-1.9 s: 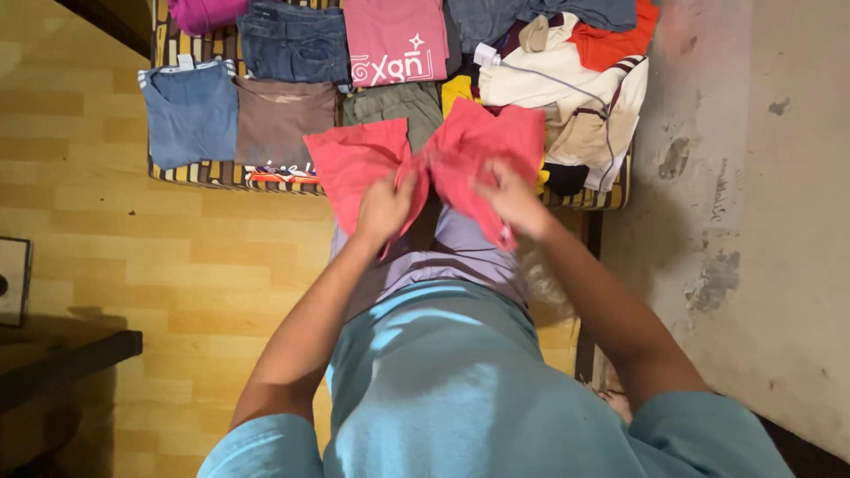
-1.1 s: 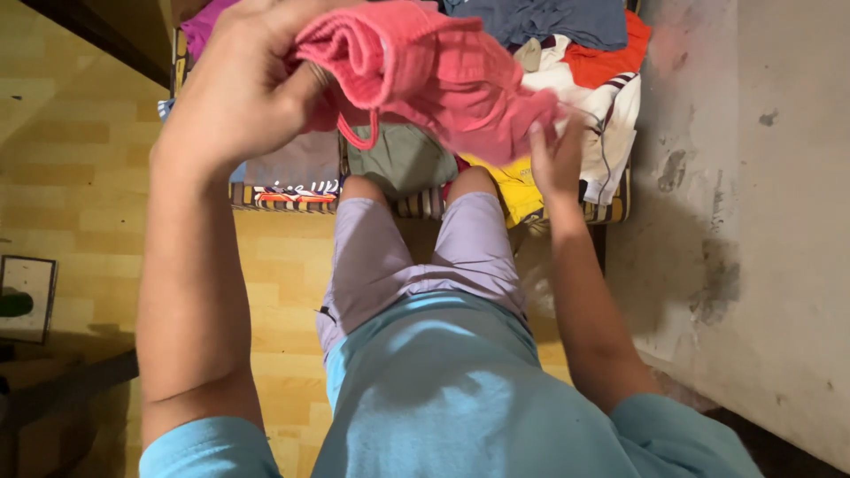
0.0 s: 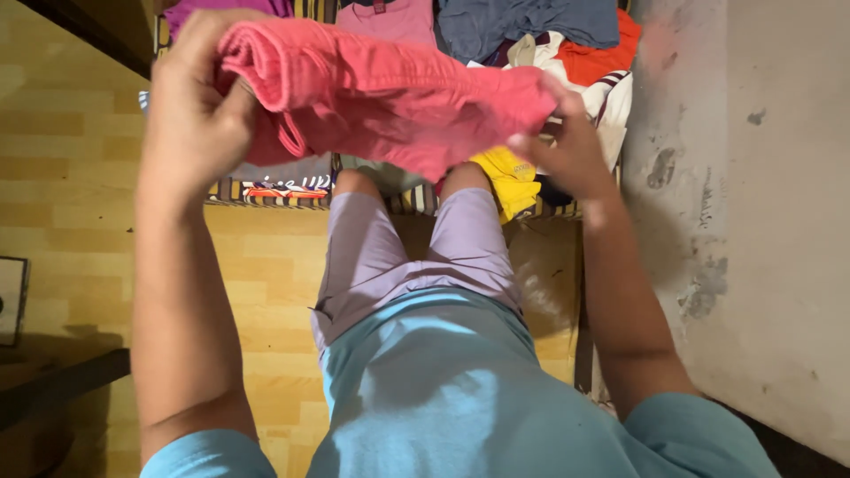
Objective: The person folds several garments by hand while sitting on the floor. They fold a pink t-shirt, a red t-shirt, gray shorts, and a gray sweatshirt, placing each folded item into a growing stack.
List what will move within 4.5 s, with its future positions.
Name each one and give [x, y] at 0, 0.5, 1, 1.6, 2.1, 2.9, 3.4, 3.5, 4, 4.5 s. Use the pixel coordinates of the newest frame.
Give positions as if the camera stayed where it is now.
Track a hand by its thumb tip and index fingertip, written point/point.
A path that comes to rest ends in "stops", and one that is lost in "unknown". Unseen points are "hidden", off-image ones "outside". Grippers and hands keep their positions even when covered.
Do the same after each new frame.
coral pink shorts: [396, 96] [473, 179] [378, 226] [383, 208] [383, 216] [399, 220] [420, 218] [418, 218] [447, 202] [483, 118]
left hand: [252, 67]/[260, 33] [340, 188]/[336, 153] [267, 212]/[269, 203] [286, 192]/[285, 177] [283, 191]/[285, 184] [326, 196]/[316, 190] [393, 208]/[368, 191] [378, 210]/[350, 198] [440, 236]/[428, 198] [386, 149]/[433, 161]
right hand: [535, 130]/[547, 87] [592, 58]/[593, 44] [467, 202]/[466, 192] [490, 167]/[490, 158] [455, 191]/[452, 181] [456, 215]/[447, 199] [432, 202]/[451, 169] [434, 201]/[449, 173] [428, 200]/[430, 201] [538, 184]/[523, 181]

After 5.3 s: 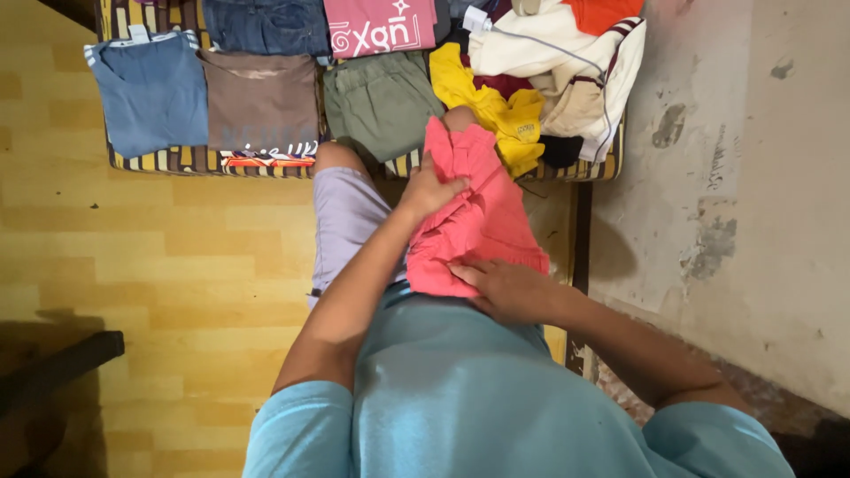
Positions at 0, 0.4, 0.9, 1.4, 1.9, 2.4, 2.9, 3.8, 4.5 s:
coral pink shorts: [478, 212] [475, 214] [480, 224] [488, 180] [482, 175] [477, 172] [346, 143] [317, 221] outside
left hand: [460, 183]/[430, 152] [460, 182]/[460, 170] [472, 205]/[477, 202] [428, 155]/[452, 169] [460, 160]/[445, 168] [445, 150]/[450, 148] [436, 199]/[410, 126] [277, 223]/[285, 212] [236, 27]/[217, 6]
right hand: [473, 303]/[450, 264] [488, 290]/[453, 266] [494, 300]/[455, 281] [490, 146]/[482, 132] [475, 206]/[485, 178] [520, 166]/[517, 159] [431, 149]/[424, 128] [378, 209]/[376, 209] [345, 31]/[351, 26]

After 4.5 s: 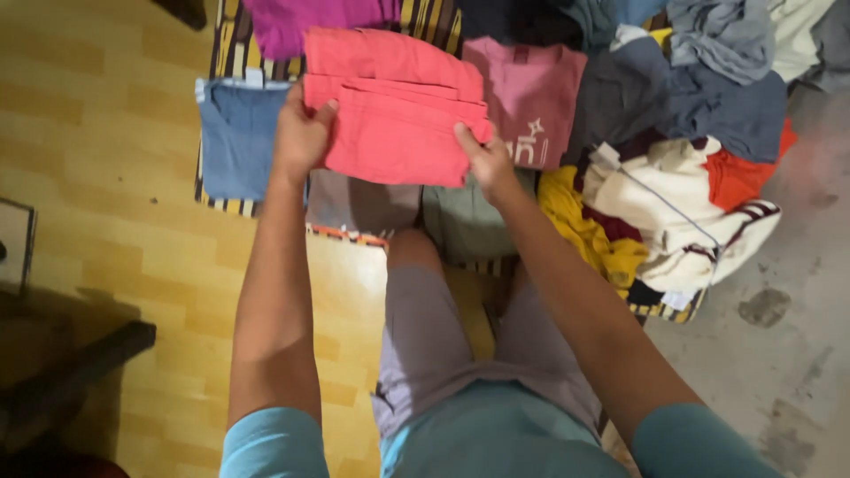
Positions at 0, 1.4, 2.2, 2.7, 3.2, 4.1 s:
coral pink shorts: [396, 109] [389, 86] stops
gray-blue drawstring pants: [717, 109] [827, 38] [504, 252] [511, 204] [533, 242] [648, 297]
left hand: [334, 109]/[313, 80] [543, 190]/[540, 176] [537, 306]/[523, 277] [434, 268]/[406, 232] [390, 271]/[392, 266] [577, 289]/[584, 250]
right hand: [458, 130]/[460, 115] [815, 76]/[830, 57] [556, 298]/[548, 254] [551, 298]/[535, 294] [631, 259]/[607, 268] [627, 268]/[620, 243]

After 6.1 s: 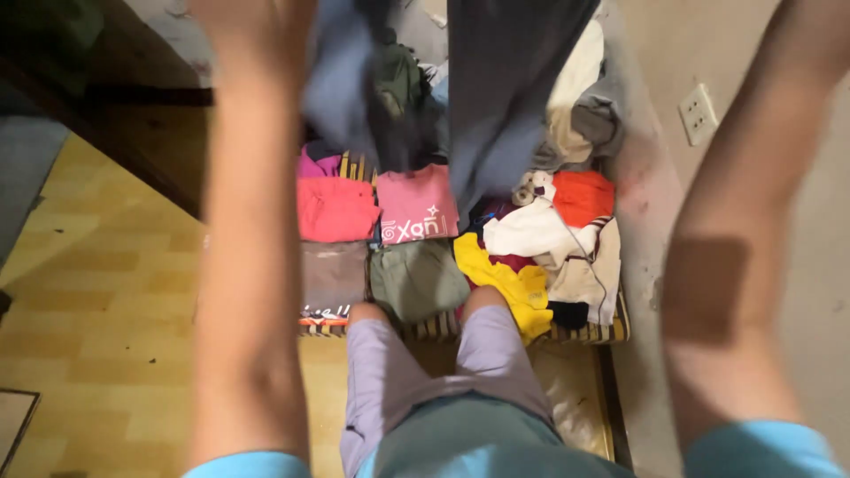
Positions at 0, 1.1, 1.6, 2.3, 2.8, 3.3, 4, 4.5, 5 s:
gray-blue drawstring pants: [485, 86] [426, 262] [421, 264] [419, 245] [383, 227] [404, 226] [397, 225] [411, 248] [387, 263]
left hand: [332, 51]/[335, 52] [429, 231]/[436, 220] [408, 211]/[408, 204] [419, 176]/[426, 167] [359, 200]/[347, 178] [401, 221]/[398, 187] [432, 264]/[427, 244] [404, 267]/[415, 243] [335, 281]/[357, 260]
right hand: [572, 39]/[574, 7] [475, 277]/[461, 264] [460, 315]/[457, 286] [444, 203]/[452, 174] [450, 224]/[451, 208] [425, 265]/[425, 236] [445, 297]/[436, 287] [417, 266]/[420, 254] [433, 283]/[423, 252]

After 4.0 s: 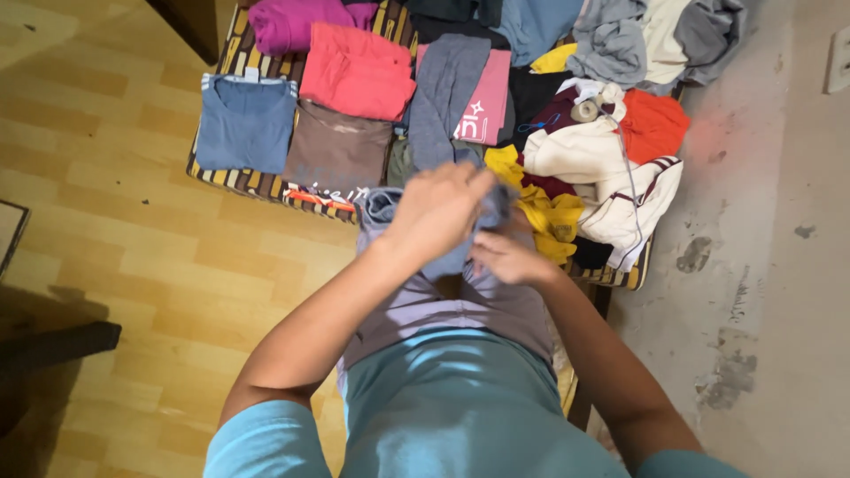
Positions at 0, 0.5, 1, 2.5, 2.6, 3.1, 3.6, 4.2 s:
gray-blue drawstring pants: [445, 159] [459, 189] [434, 201] [282, 172] [284, 167] [396, 143] [517, 130] [408, 182]
left hand: [481, 211]/[481, 188] [450, 208]/[468, 184] [376, 211]/[408, 192] [101, 181]/[113, 177] [98, 188]/[112, 181] [139, 135]/[160, 112] [294, 92]/[272, 62] [240, 149]/[231, 128]
right hand: [477, 247]/[468, 235] [459, 209]/[464, 197] [475, 232]/[471, 196] [429, 253]/[419, 225] [421, 256]/[416, 235] [610, 177]/[612, 172] [739, 193]/[750, 184] [598, 202]/[602, 199]

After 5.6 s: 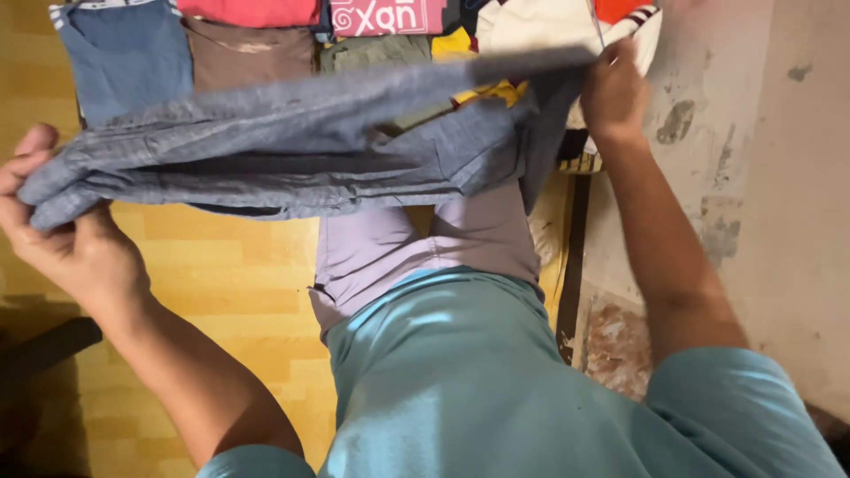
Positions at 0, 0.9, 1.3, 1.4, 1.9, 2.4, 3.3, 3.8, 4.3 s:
gray-blue drawstring pants: [332, 146] [317, 118] [302, 144] [299, 147] [291, 144] [311, 125] [331, 157] [329, 146] [405, 168]
left hand: [85, 167]/[38, 151] [71, 186]/[17, 180] [70, 174]/[21, 164] [64, 176]/[18, 159] [43, 178]/[27, 152] [5, 204]/[35, 211] [107, 204]/[66, 191] [72, 208]/[58, 195] [201, 227]/[192, 182]
right hand: [593, 75]/[593, 68] [536, 87]/[539, 72] [506, 126]/[505, 125] [510, 118]/[507, 116] [501, 132]/[498, 126] [541, 112]/[544, 112] [545, 130]/[520, 144] [567, 69]/[565, 59] [528, 152]/[505, 166]

